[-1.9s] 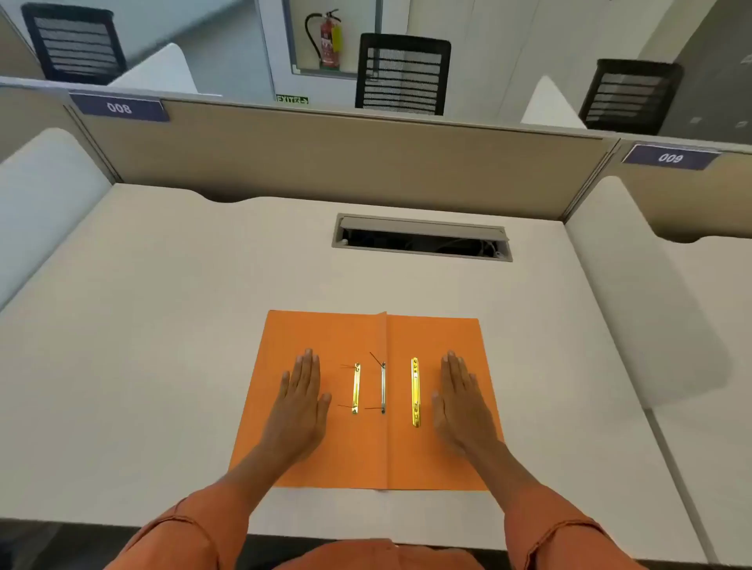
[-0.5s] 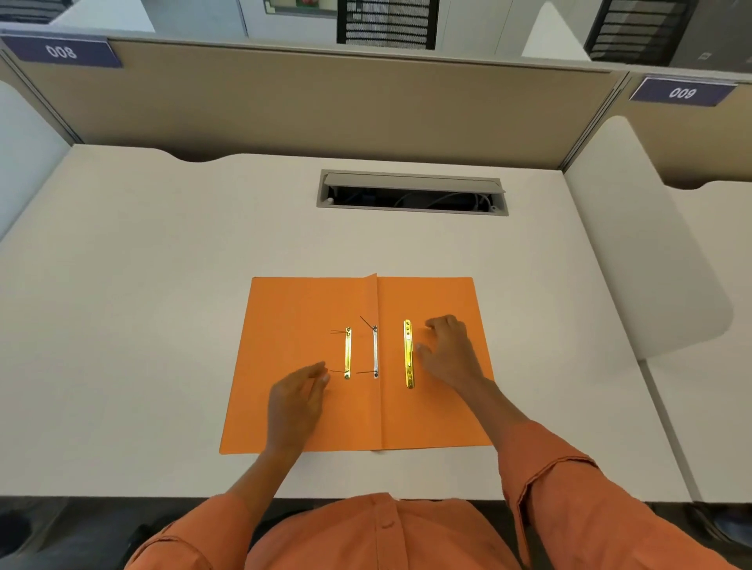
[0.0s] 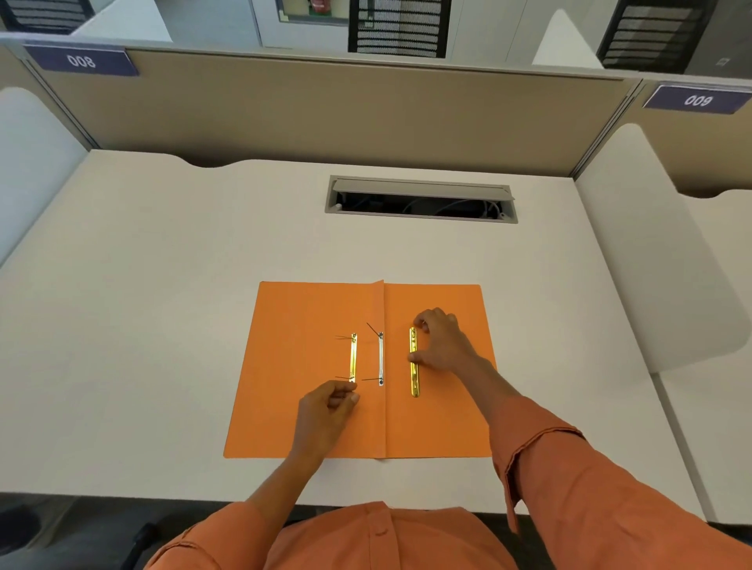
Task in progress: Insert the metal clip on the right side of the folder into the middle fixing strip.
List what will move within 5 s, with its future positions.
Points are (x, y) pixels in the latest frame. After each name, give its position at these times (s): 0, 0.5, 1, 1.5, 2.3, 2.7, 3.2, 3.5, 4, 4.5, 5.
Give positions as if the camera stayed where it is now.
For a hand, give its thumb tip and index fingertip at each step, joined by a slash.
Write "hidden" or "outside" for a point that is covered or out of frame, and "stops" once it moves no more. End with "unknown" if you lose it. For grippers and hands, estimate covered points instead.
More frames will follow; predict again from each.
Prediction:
gold metal clip bar: (414, 362) (414, 362) (413, 362) (390, 356) (379, 357) stops
left hand: (353, 397)/(353, 388) (361, 394)/(361, 386) (370, 385)/(372, 378) (379, 384)/(381, 376) (374, 384)/(380, 376) (373, 383)/(379, 377) (359, 362)/(361, 354) (362, 335)/(366, 318) (368, 341)/(375, 334) (367, 343)/(372, 337) (344, 364)/(357, 351)
right hand: (407, 360)/(416, 325) (406, 361)/(414, 329) (408, 363)/(415, 328) (390, 351)/(396, 320) (378, 350)/(385, 320) (378, 350)/(385, 320) (377, 349)/(383, 321) (376, 348)/(380, 322) stops

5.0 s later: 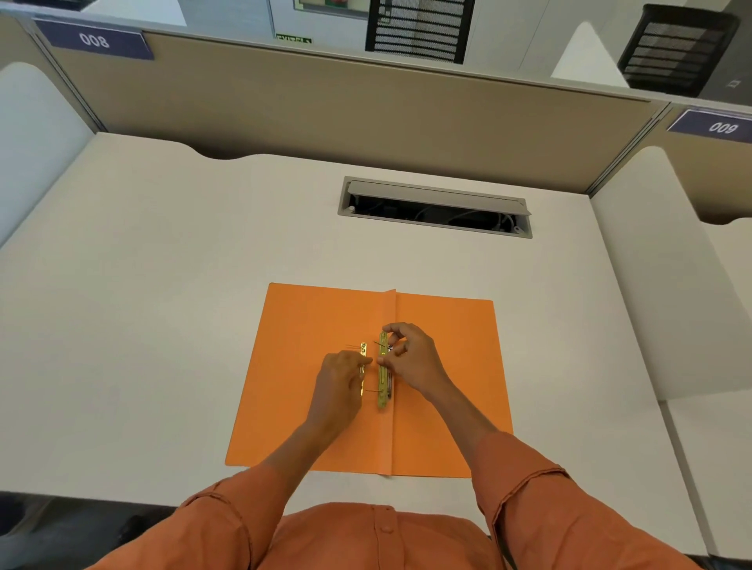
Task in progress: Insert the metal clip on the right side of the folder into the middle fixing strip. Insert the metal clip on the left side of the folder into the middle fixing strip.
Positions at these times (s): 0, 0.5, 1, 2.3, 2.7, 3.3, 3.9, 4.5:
left hand: (353, 374)/(367, 362) (373, 409)/(386, 385) (381, 418)/(389, 384) (390, 421)/(388, 388) (390, 422)/(388, 389) (388, 419)/(388, 384) (376, 408)/(387, 383) (354, 401)/(390, 378)
right hand: (383, 363)/(386, 334) (381, 364)/(388, 336) (384, 365)/(391, 333) (401, 342)/(398, 341) (397, 340)/(393, 340) (392, 345)/(397, 340) (392, 344)/(399, 341) (392, 402)/(393, 399)

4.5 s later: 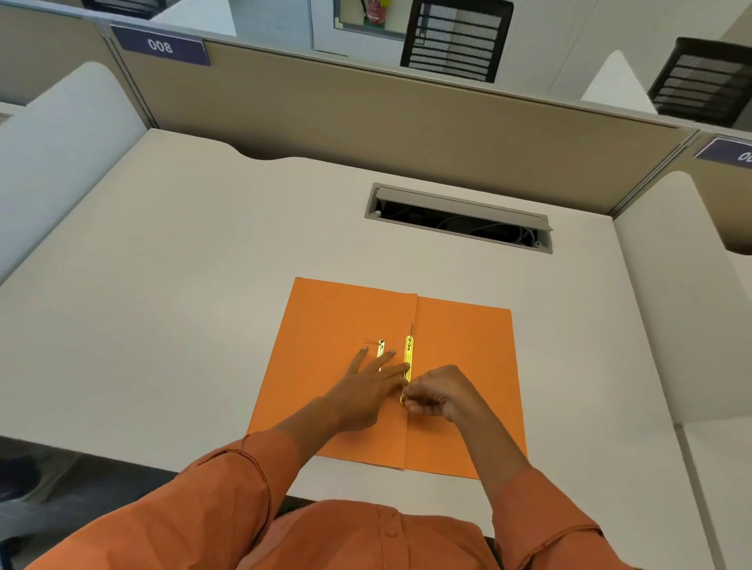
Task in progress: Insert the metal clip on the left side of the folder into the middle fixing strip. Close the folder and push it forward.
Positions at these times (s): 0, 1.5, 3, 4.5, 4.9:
left hand: (369, 393)/(405, 375) (366, 391)/(405, 375) (369, 394)/(404, 374) (283, 395)/(263, 383) (259, 376)/(264, 373)
right hand: (406, 398)/(407, 395) (412, 412)/(407, 400) (410, 413)/(407, 413) (403, 435)/(400, 418) (404, 436)/(401, 418)

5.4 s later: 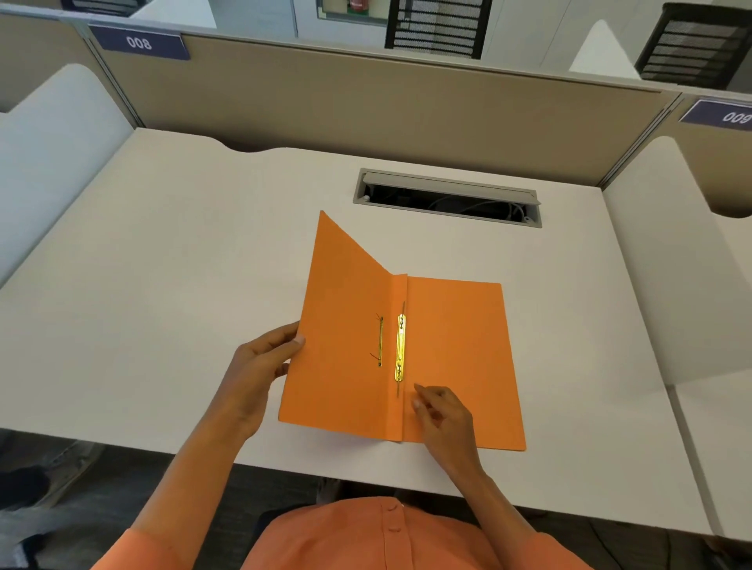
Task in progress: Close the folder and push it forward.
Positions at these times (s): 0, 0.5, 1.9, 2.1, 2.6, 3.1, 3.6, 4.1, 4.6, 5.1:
orange folder: (399, 355) (453, 356) (454, 358) (454, 358) (457, 358) (447, 340) (372, 257) (298, 199) (293, 190) (295, 189)
left hand: (298, 335)/(306, 322) (413, 334)/(403, 310) (404, 376)/(382, 368) (404, 379)/(386, 372) (404, 385)/(400, 366) (385, 364)/(385, 348) (302, 279)/(302, 264) (236, 219)/(239, 209) (236, 203)/(239, 197) (241, 203)/(249, 198)
right hand: (418, 404)/(415, 384) (490, 382)/(487, 375) (506, 408)/(516, 388) (507, 408)/(515, 390) (508, 407)/(523, 388) (520, 383)/(519, 363) (445, 298)/(441, 274) (353, 234)/(331, 213) (332, 227)/(319, 207) (328, 222)/(322, 206)

